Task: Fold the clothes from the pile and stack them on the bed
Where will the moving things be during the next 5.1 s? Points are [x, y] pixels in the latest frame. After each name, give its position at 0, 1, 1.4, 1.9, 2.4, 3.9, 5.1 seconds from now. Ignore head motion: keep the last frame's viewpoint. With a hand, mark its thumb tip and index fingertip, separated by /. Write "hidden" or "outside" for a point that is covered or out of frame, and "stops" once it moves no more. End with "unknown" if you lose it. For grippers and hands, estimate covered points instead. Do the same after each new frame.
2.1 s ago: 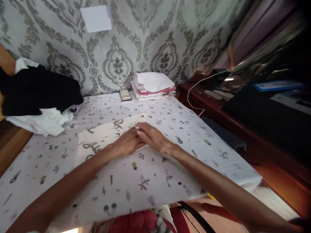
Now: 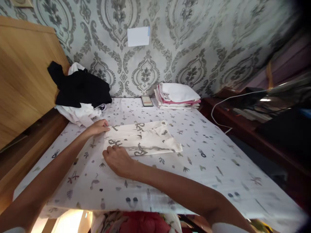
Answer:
cream shirt with grey lettering: [140, 138] [150, 138] [151, 137] [150, 138] [151, 138] [162, 135] [162, 136]
left hand: [109, 129]/[108, 127] [139, 122]/[136, 122] [140, 139]/[139, 130] [136, 128]/[138, 122] [128, 124]/[123, 123] [163, 131]/[163, 124] [169, 135]/[164, 126]
right hand: [110, 159]/[107, 156] [138, 153]/[141, 151] [145, 148]/[141, 142] [133, 157]/[133, 155] [137, 152]/[133, 153] [170, 123]/[154, 122] [169, 126]/[165, 118]

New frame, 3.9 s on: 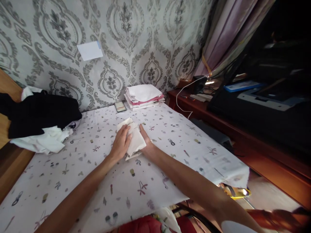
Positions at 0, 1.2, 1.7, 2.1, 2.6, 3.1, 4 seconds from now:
left hand: [131, 134]/[131, 127] [140, 135]/[136, 127] [122, 125]/[121, 130] [120, 127]/[120, 129] [128, 161]/[133, 160] [125, 159]/[133, 158] [127, 138]/[130, 137]
right hand: [138, 123]/[124, 126] [139, 126]/[135, 120] [126, 134]/[130, 126] [125, 137]/[128, 127] [125, 136]/[128, 128] [128, 134]/[128, 126] [137, 159]/[136, 163]

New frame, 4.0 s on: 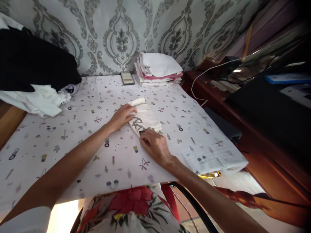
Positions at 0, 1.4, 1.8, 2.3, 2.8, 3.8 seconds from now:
cream shirt with grey lettering: [143, 118] [141, 117] [140, 117] [149, 110] [146, 119] [164, 75]
left hand: [134, 114]/[137, 113] [130, 109]/[132, 103] [124, 112]/[133, 105] [131, 101]/[133, 99] [138, 114]/[138, 109] [140, 108]/[140, 108]
right hand: [143, 137]/[140, 141] [136, 133]/[138, 118] [143, 134]/[139, 126] [163, 106]/[162, 108] [159, 116]/[158, 113] [170, 73]/[171, 68]

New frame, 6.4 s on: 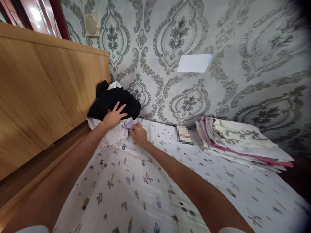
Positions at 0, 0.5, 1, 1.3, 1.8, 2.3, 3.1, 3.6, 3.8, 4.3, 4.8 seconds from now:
lavender Adidas T-shirt: [131, 125] [130, 127] [153, 179] outside outside outside outside [180, 213] [179, 211] outside outside
left hand: [118, 118]/[128, 114] [118, 118]/[127, 115] [121, 118]/[130, 117] [124, 125]/[130, 120] outside [135, 164]/[136, 150] [146, 184]/[141, 172] [122, 168]/[119, 158] [127, 178]/[127, 157] [116, 177]/[115, 173] [153, 174]/[156, 174]
right hand: [132, 129]/[131, 129] [134, 121]/[135, 123] [184, 223]/[182, 207] outside outside unknown

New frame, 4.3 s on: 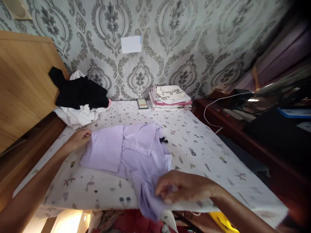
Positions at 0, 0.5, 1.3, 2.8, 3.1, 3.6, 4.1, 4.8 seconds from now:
lavender Adidas T-shirt: [132, 155] [136, 160] [132, 155] [129, 148] [129, 151] [142, 146] [148, 144] [145, 141]
left hand: [92, 138]/[91, 137] [118, 130]/[121, 130] [88, 136]/[88, 137] [116, 126]/[119, 125] [156, 122]/[159, 122] [163, 107]/[166, 107] [172, 124]/[176, 121] [120, 137]/[115, 142]
right hand: [166, 201]/[164, 201] [154, 127]/[155, 127] [148, 149]/[147, 147] [167, 127]/[167, 126] [166, 165]/[170, 166] [192, 157]/[198, 167] [202, 147]/[198, 145] [160, 127]/[157, 127]

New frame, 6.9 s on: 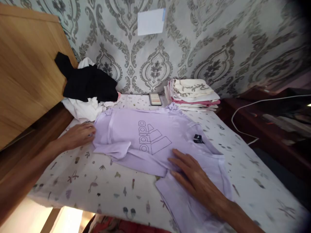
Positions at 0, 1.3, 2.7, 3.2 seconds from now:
lavender Adidas T-shirt: [153, 141] [149, 147] [144, 149] [145, 151]
left hand: [97, 138]/[96, 138] [90, 123]/[92, 119] unknown
right hand: [174, 172]/[168, 160] [180, 193]/[171, 183] outside outside

